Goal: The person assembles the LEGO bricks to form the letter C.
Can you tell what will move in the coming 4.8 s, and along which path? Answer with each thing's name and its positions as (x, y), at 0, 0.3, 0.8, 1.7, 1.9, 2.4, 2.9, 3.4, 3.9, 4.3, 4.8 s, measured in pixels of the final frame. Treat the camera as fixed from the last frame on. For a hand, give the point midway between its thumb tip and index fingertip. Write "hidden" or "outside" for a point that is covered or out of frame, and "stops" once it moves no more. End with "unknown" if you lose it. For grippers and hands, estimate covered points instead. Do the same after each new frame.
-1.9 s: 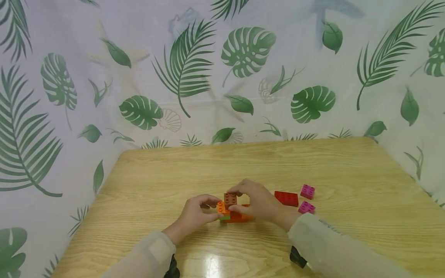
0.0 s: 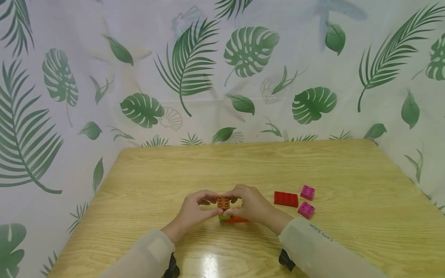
pink square brick: (306, 210) (306, 210) (306, 210) (306, 210) (306, 210) (306, 210) (306, 209) (307, 205) (295, 193) (273, 189) (249, 186)
right hand: (229, 201) (229, 200) (236, 199) (282, 192) (290, 193) (302, 200) (305, 204) (306, 202) (296, 191) (277, 186) (254, 185)

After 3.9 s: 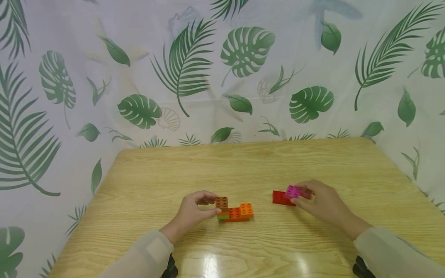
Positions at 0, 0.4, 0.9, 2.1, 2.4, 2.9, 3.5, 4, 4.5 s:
pink square brick: (293, 192) (271, 188) (247, 186) (221, 199) stops
right hand: (294, 190) (275, 185) (252, 184) (228, 195) (228, 196) (228, 198) (228, 195) (229, 195) (245, 193)

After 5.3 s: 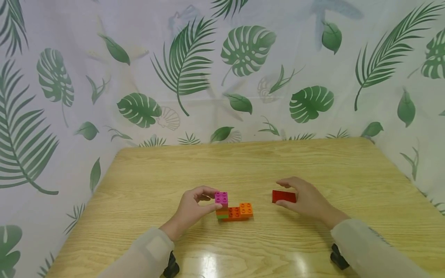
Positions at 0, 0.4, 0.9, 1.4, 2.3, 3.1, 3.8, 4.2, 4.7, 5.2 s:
long red brick: (284, 197) (284, 197) (284, 196) (278, 189) (249, 185) (235, 193) stops
right hand: (279, 188) (282, 192) (282, 192) (278, 186) (251, 183) (237, 190) stops

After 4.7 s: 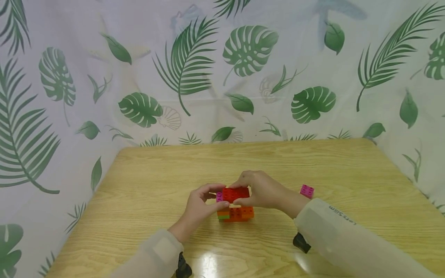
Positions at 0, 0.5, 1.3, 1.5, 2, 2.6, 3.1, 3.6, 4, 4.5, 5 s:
pink square brick: (307, 192) (307, 192) (307, 192) (307, 192) (307, 192) (307, 192) (308, 191) (297, 188) (278, 193) (257, 200) (251, 201)
right hand: (238, 192) (238, 192) (252, 190) (261, 189) (286, 183) (302, 184) (305, 188) (295, 185) (279, 190) (260, 197) (253, 197)

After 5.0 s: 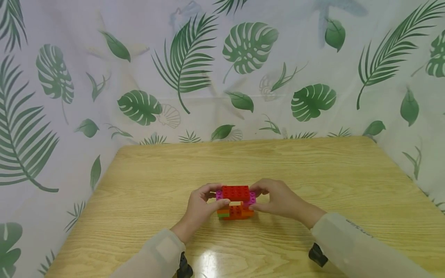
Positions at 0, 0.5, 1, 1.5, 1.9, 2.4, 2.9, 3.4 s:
brown square brick: hidden hidden hidden hidden hidden hidden (225, 211) (226, 201)
orange and green brick assembly: (236, 212) (236, 212) (236, 212) (236, 212) (236, 212) (236, 212) (237, 221) (238, 222)
right hand: (253, 195) (254, 193) (253, 194) (254, 194) (253, 194) (253, 194) (254, 195) (255, 187)

